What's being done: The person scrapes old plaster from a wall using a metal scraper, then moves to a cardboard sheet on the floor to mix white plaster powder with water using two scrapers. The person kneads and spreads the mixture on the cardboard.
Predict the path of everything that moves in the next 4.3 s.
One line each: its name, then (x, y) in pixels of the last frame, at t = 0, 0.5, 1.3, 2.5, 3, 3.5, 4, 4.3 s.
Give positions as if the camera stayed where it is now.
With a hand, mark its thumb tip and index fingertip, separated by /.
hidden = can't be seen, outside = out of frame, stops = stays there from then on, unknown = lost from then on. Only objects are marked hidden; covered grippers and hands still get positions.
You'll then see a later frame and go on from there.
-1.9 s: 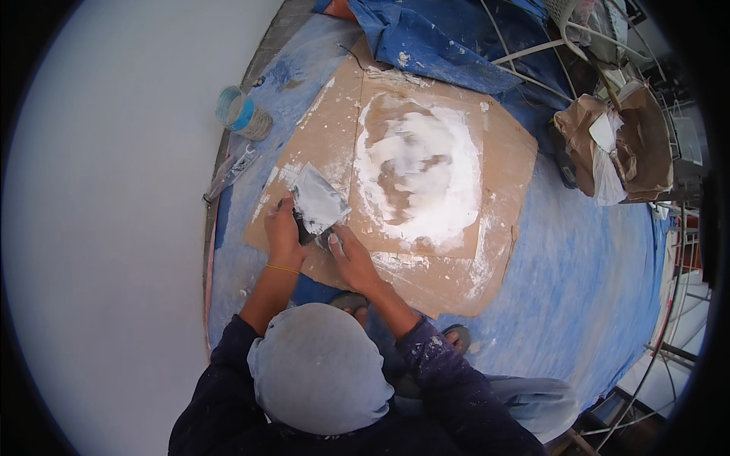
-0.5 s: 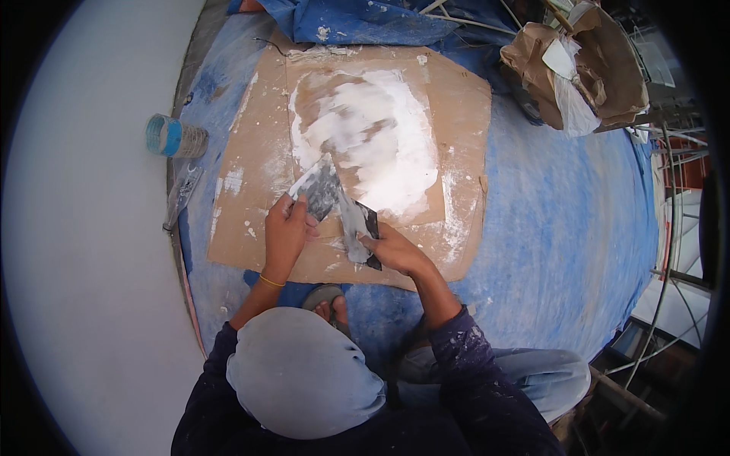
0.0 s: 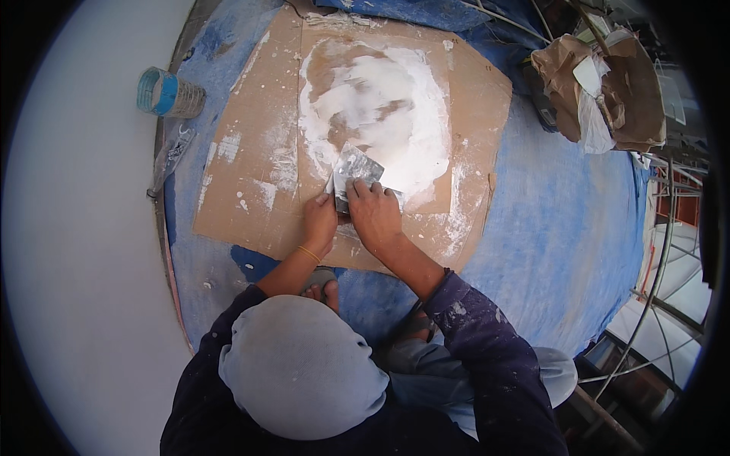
plain metal scraper blade: (357, 168) (354, 158) (339, 157) (331, 151) (323, 144) (314, 149) (314, 149) (365, 161)
metal scraper with black grip: (344, 196) (330, 167) (418, 174) (358, 170) (341, 162) (333, 151) (338, 138) (426, 125)
left hand: (333, 193)/(344, 193) (327, 186)/(337, 195) (319, 152)/(313, 143) (328, 162)/(320, 184) (320, 156)/(312, 176) (319, 158)/(313, 177) (322, 157)/(319, 176) (350, 178)/(337, 201)
right hand: (354, 204)/(355, 189) (338, 176)/(341, 163) (422, 180)/(420, 160) (357, 172)/(356, 160) (349, 162)/(345, 149) (340, 148)/(338, 140) (341, 139)/(343, 129) (419, 144)/(423, 123)

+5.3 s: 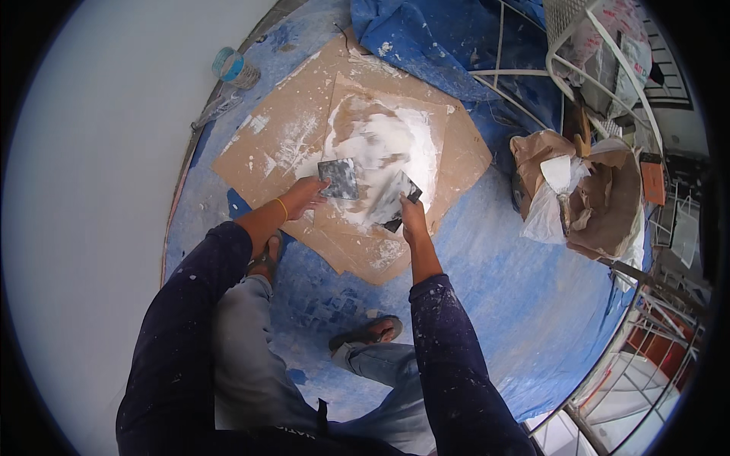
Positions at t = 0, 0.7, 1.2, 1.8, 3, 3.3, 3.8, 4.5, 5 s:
plain metal scraper blade: (339, 179) (336, 214) (347, 255) (365, 266) (426, 224) (416, 221) (414, 227) (409, 239) (408, 234)
metal scraper with black grip: (397, 201) (468, 156) (479, 167) (496, 172) (446, 211) (438, 213) (431, 225) (419, 237) (420, 232)
left hand: (329, 178)/(328, 186) (339, 220)/(328, 226) (345, 263)/(347, 259) (365, 275)/(364, 270) (433, 227)/(417, 235) (431, 225)/(411, 232) (428, 231)/(408, 237) (423, 239)/(400, 250) (426, 237)/(405, 245)
right hand: (398, 197)/(393, 196) (470, 151)/(471, 142) (479, 159)/(473, 156) (498, 168)/(490, 167) (456, 202)/(441, 206) (444, 210)/(432, 212) (432, 221)/(419, 222) (419, 234)/(408, 234) (425, 228)/(413, 229)

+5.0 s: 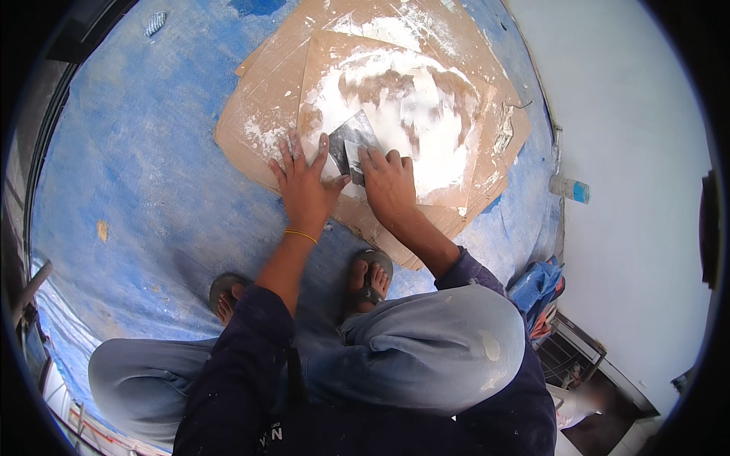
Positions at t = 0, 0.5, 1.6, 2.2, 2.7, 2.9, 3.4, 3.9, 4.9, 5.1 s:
plain metal scraper blade: (350, 138) (352, 137) (360, 151) (373, 146) (369, 154) (366, 152) (345, 140) (344, 139) (414, 133) (443, 146)
metal scraper with black grip: (357, 160) (379, 136) (395, 161) (455, 142) (467, 192) (409, 199) (350, 168) (331, 156) (537, 174) (537, 174)
left hand: (343, 177)/(325, 136) (349, 171)/(331, 134) (358, 182)/(343, 142) (369, 174)/(339, 142) (376, 179)/(375, 182) (366, 184)/(373, 185) (345, 176)/(352, 182) (341, 171)/(345, 178) (415, 172)/(409, 183) (435, 186)/(427, 183)
right hand: (369, 168)/(364, 146) (371, 150)/(365, 127) (381, 153)/(380, 132) (436, 162)/(431, 136) (434, 192)/(427, 165) (390, 195)/(385, 173) (356, 174)/(355, 155) (345, 160)/(347, 138) (467, 150)/(470, 143) (463, 161)/(459, 147)

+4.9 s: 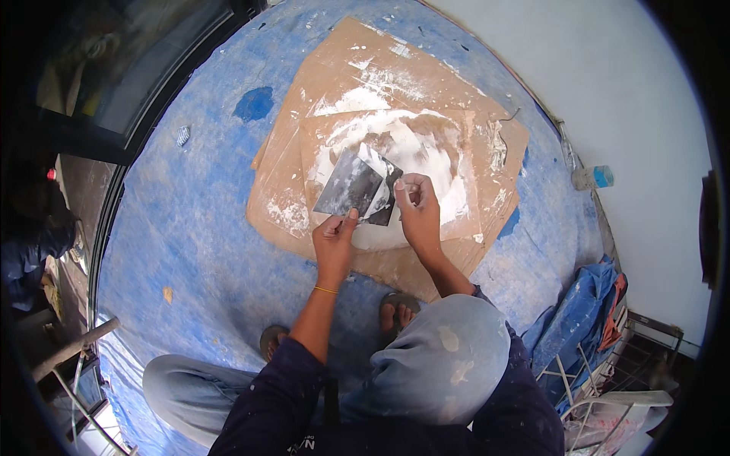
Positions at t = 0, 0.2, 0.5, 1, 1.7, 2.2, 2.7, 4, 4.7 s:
plain metal scraper blade: (348, 186) (372, 188) (408, 193) (346, 234) (340, 226) (343, 211) (343, 206) (348, 195) (352, 195)
metal scraper with black grip: (381, 188) (381, 188) (375, 215) (342, 211) (323, 210) (324, 204) (319, 215) (319, 216) (323, 205)
left hand: (355, 213)/(357, 222) (377, 219)/(375, 219) (354, 229)/(337, 219) (344, 238)/(347, 241) (338, 235)/(339, 242) (341, 232)/(342, 242) (344, 230)/(344, 241) stops
right hand: (392, 183)/(401, 176) (384, 193)/(387, 184) (413, 214)/(412, 204) (357, 240)/(350, 223) (346, 223)/(343, 209) (349, 214)/(345, 202) (348, 212)/(346, 202) (356, 200)/(354, 193) (361, 218)/(358, 206)

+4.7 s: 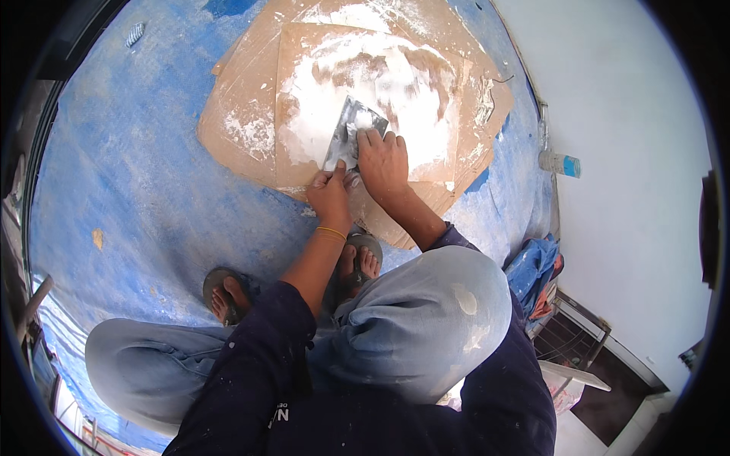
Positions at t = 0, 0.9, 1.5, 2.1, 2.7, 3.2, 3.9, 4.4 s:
plain metal scraper blade: (359, 129) (368, 154) (376, 133) (422, 148) (417, 182) (348, 179) (321, 170) (335, 148)
metal scraper with black grip: (348, 133) (356, 154) (357, 150) (345, 164) (360, 169) (348, 157) (330, 154) (324, 152)
left hand: (341, 167)/(342, 180) (346, 177)/(346, 187) (349, 176)/(349, 187) (324, 152)/(306, 138) (352, 180)/(349, 174) (335, 194)/(340, 205) (325, 203)/(327, 210) (328, 189)/(331, 197)
right hand: (366, 159)/(364, 144) (375, 154)/(373, 142) (375, 146)/(372, 128) (430, 163)/(426, 138) (419, 190)/(412, 164) (350, 194)/(349, 176) (328, 178)/(329, 161) (343, 164)/(340, 147)

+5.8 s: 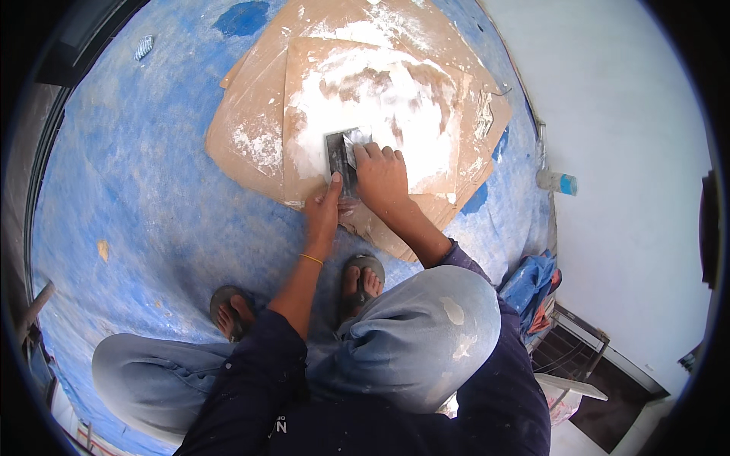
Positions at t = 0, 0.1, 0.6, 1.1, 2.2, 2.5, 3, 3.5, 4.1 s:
plain metal scraper blade: (357, 145) (359, 148) (344, 154) (341, 145) (370, 148) (458, 156) (434, 191) (355, 198) (340, 156)
metal scraper with black grip: (341, 161) (345, 158) (339, 159) (334, 163) (356, 170) (365, 162) (369, 157) (365, 166) (335, 167)
left hand: (343, 184)/(343, 193) (346, 173)/(343, 181) (350, 182)/(350, 187) (349, 184)/(352, 190) (365, 190)/(363, 203) (357, 196)/(360, 164) (357, 165)/(352, 170) (352, 203)/(358, 204) (343, 193)/(348, 208)
right hand: (362, 174)/(361, 161) (368, 173)/(366, 159) (355, 176)/(351, 161) (354, 169)/(350, 153) (378, 166)/(379, 153) (453, 171)/(454, 152) (437, 206)/(431, 183) (367, 208)/(361, 187) (346, 185)/(343, 160)

